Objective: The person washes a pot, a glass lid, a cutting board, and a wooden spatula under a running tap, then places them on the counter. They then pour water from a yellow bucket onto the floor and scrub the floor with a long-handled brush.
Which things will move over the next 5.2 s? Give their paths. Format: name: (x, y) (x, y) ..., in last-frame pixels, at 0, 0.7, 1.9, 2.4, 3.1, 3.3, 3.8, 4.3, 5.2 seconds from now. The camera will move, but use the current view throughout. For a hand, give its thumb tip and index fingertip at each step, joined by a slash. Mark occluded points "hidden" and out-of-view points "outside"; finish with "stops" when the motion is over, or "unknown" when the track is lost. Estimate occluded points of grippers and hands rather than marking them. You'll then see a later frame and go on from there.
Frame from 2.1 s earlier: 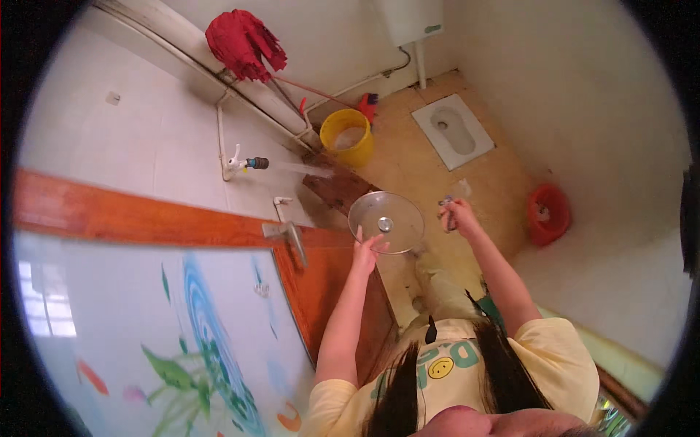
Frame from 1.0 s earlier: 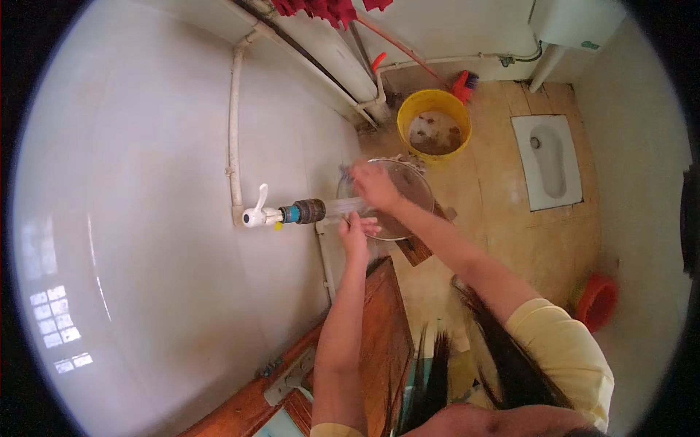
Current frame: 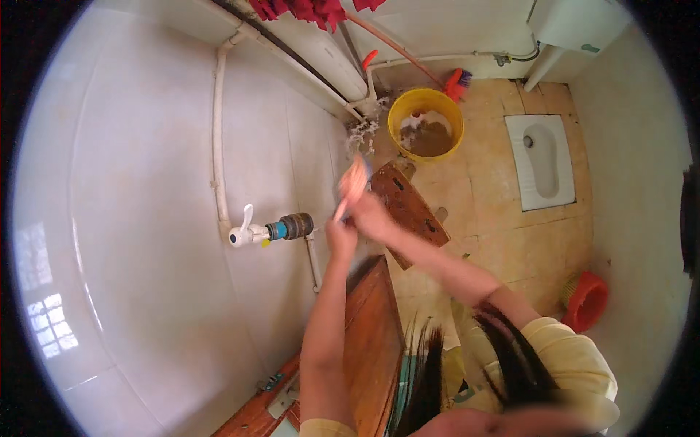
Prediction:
glass lid with round knob: (357, 190) (344, 204) (338, 216) (350, 210) (356, 207) (363, 190) (382, 212) (503, 344) (545, 407)
small dishcloth: (354, 178) (358, 198) (356, 185) (332, 222) (324, 194) (370, 186) (531, 250) (598, 334) hidden
left hand: (352, 218)/(349, 203) (321, 221)/(330, 214) (310, 225)/(321, 222) (311, 213)/(323, 213) (316, 204)/(327, 204) (334, 188)/(339, 189) (334, 207)/(343, 203) (416, 296)/(437, 289) (536, 368)/(534, 359)
right hand: (346, 199)/(345, 181) (349, 221)/(355, 201) (354, 191)/(353, 182) (336, 238)/(335, 219) (319, 204)/(322, 204) (369, 190)/(368, 194) (538, 252)/(535, 241) (605, 334)/(605, 324) (514, 436)/(514, 436)

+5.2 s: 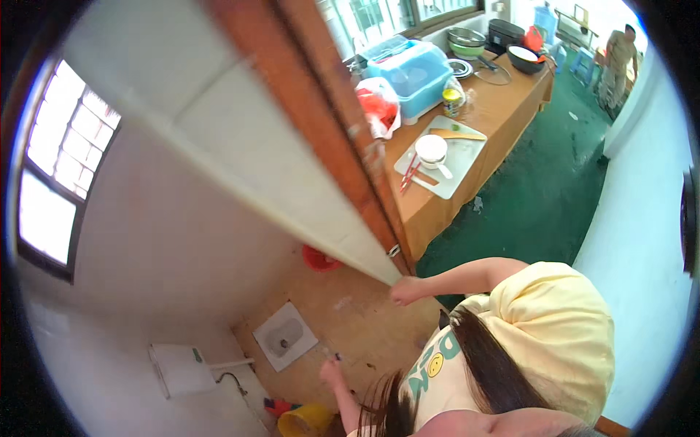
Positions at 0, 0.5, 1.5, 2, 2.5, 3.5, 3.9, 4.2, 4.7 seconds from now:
glass lid with round knob: (329, 354) (474, 237) (481, 45) (462, 30) stops
large glass lid with black handle: (492, 72) (492, 72) (492, 72) (489, 71) (490, 76) (511, 77) (542, 85) (563, 89) (566, 67)
stack of steel bowls: (459, 68) (459, 68) (459, 68) (459, 68) (459, 68) (445, 76) (487, 59) (508, 32) (521, 50)
left hand: (334, 357)/(331, 363) (471, 252)/(465, 256) (480, 49)/(480, 47) (464, 31)/(462, 31) (464, 37)/(466, 44) (443, 87)/(440, 90) (475, 66)/(473, 65) (496, 37)/(494, 35) (512, 53)/(511, 55)
right hand: (396, 305)/(401, 297) (565, 206)/(568, 214) (574, 148)/(573, 150) (487, 66)/(490, 65) (490, 71)/(491, 71) (516, 73)/(519, 74) (546, 80)/(549, 82) (565, 84)/(570, 87) (570, 62)/(573, 65)

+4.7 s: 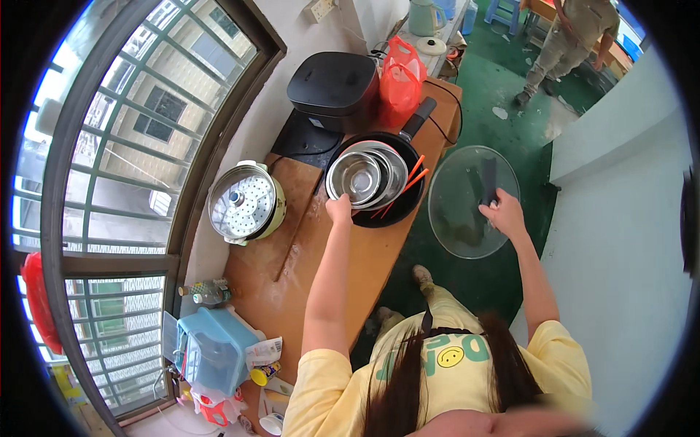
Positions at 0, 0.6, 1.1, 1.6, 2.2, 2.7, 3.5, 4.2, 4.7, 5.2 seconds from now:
small dishcloth: hidden hidden hidden hidden hidden hidden hidden (301, 388) (291, 362) (260, 365)
large glass lid with black handle: (474, 202) (377, 174) (367, 175) (377, 170) (364, 189) stops
small white bowl: (272, 424) (272, 424) (272, 424) (272, 424) (272, 424) (273, 425) (277, 422) (280, 398) (266, 375) (236, 377)
white plastic ladle: hidden (282, 434) (282, 434) (282, 434) (282, 434) (285, 425) outside (241, 407) (242, 384) (208, 405)
translucent dish rack cover: (217, 354) (217, 354) (217, 354) (217, 354) (217, 354) (217, 354) (217, 354) (217, 354) (221, 355) (201, 378)
left hand: (346, 192)/(347, 192) (318, 231)/(327, 231) (347, 324)/(352, 324) (345, 338)/(348, 337) (288, 436)/outside (294, 429)/(291, 430) outside (245, 401)/(243, 399) (242, 378)/(241, 374) (210, 402)/(210, 396)
right hand: (484, 207)/(494, 202) (373, 171)/(380, 164) (371, 167)/(379, 161) (373, 163)/(376, 154) (329, 359)/(329, 350) (274, 414)/(276, 408) (280, 410)/(280, 407) (290, 390)/(290, 387) (279, 364)/(275, 358) (247, 368)/(242, 364)

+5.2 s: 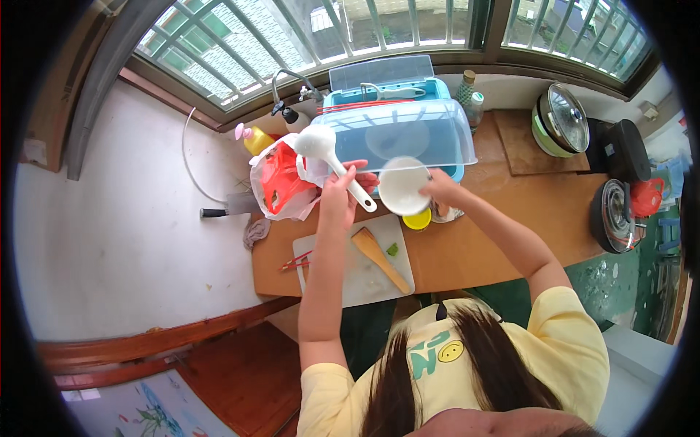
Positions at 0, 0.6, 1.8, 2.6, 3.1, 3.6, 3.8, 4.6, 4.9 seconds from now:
small dishcloth: (440, 206) hidden hidden hidden (425, 202) (424, 146) (431, 147) (453, 178) (452, 185)
small white bowl: (405, 186) (361, 162) (373, 155) (360, 165) stops
white plastic ladle: (338, 167) (340, 169) (351, 157) (381, 99) (378, 89) (373, 194) (354, 170) (362, 178) (362, 178)
translucent dish rack cover: (392, 137) (389, 140) (405, 144) (396, 152) (394, 150) (388, 115) (392, 119) (393, 138) (397, 143)
pair of red chopsticks: (297, 261) (297, 261) (297, 261) (297, 261) (297, 261) (297, 261) (297, 261) (318, 253) (311, 247)
left hand: (352, 169)/(362, 164) (358, 174)/(369, 171) (360, 168)/(365, 174) (330, 109)/(326, 105) (358, 97)/(354, 91) (359, 217)/(358, 201) (352, 180)/(344, 172) (311, 257)/(308, 251) (300, 263)/(299, 258)
right hand: (421, 193)/(413, 183) (369, 160)/(374, 165) (371, 158)/(372, 157) (423, 181)/(423, 177) (427, 201)/(425, 188) (418, 145)/(419, 131) (424, 152)/(428, 140) (445, 180)/(445, 166) (447, 194)/(447, 179)

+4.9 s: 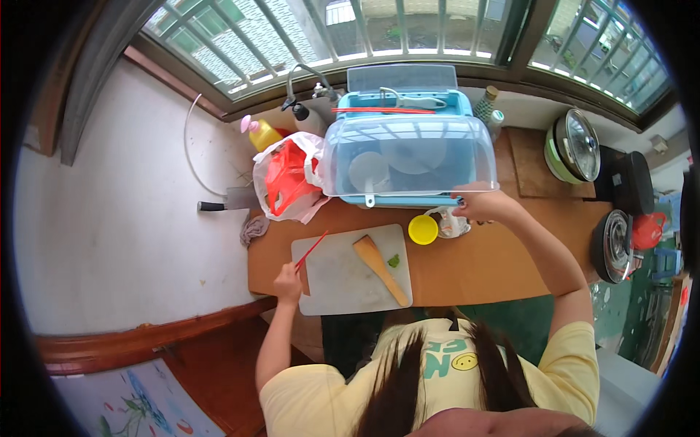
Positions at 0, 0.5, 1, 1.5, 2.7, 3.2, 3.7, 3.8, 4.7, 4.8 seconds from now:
small dishcloth: (462, 205) (446, 214) (446, 229) hidden (319, 306) (281, 373) (267, 401) (259, 394) (209, 339) (201, 336)
pair of red chopsticks: (308, 252) (390, 101) (381, 109) (381, 109) (381, 109) (381, 109) hidden hidden hidden hidden
white cutting board: (351, 270) (351, 270) (351, 270) (350, 273) (343, 292) (298, 341) (257, 389) (250, 387) (186, 337) (183, 330)
wooden spatula: (380, 269) (380, 269) (380, 269) (371, 268) (294, 279) (240, 359) (232, 400) (222, 390) (176, 338) (171, 330)
green vegetable scrap: (393, 260) (393, 260) (393, 260) (393, 260) (309, 320) hidden hidden hidden hidden hidden
left hand: (296, 268)/(295, 263) (385, 102)/(375, 100) (338, 120)/(335, 122) (304, 292)/(293, 288) (288, 302)/(293, 306) (271, 366)/(269, 363) (258, 394)/(257, 393) (245, 386)/(248, 385) (177, 332)/(181, 335) (172, 327)/(176, 329)
right hand: (456, 214)/(457, 198) (443, 215)/(451, 204) (447, 240)/(453, 234) (393, 298)/(396, 286) (324, 308)/(325, 303) (282, 378)/(274, 370) (269, 402)/(264, 396) (256, 393)/(253, 389) (209, 340)/(211, 339) (198, 336)/(197, 333)

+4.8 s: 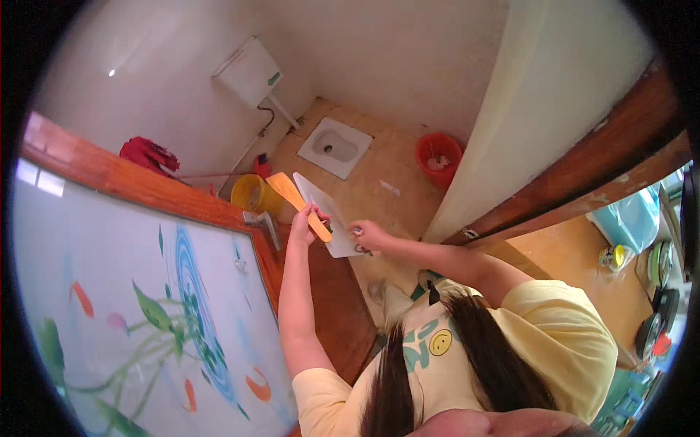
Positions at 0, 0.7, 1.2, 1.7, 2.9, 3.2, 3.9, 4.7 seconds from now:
small dishcloth: (360, 238) (353, 173) (322, 208) (301, 201) (257, 209) (212, 228) (232, 232) (214, 227)
white cutting board: (327, 215) (318, 217) (282, 207) (253, 205) (239, 220) (238, 217) (245, 229) (244, 220)
wooden spatula: (299, 205) (298, 209) (264, 199) (227, 223) (207, 227) (203, 224) (213, 241) (215, 231)
green vegetable scrap: hidden (326, 144) hidden hidden (286, 146) stops
left hand: (308, 201)/(315, 208) (309, 209)/(313, 214) (273, 203)/(272, 204) (238, 221)/(238, 218) (226, 228)/(228, 228) (218, 228)/(220, 229) (226, 244)/(229, 243) (224, 234)/(227, 231)
right hand: (354, 235)/(351, 232) (341, 162)/(346, 151) (315, 204)/(317, 206) (293, 197)/(298, 201) (253, 211)/(254, 209) (209, 228)/(210, 227) (233, 229)/(229, 228) (214, 228)/(213, 228)

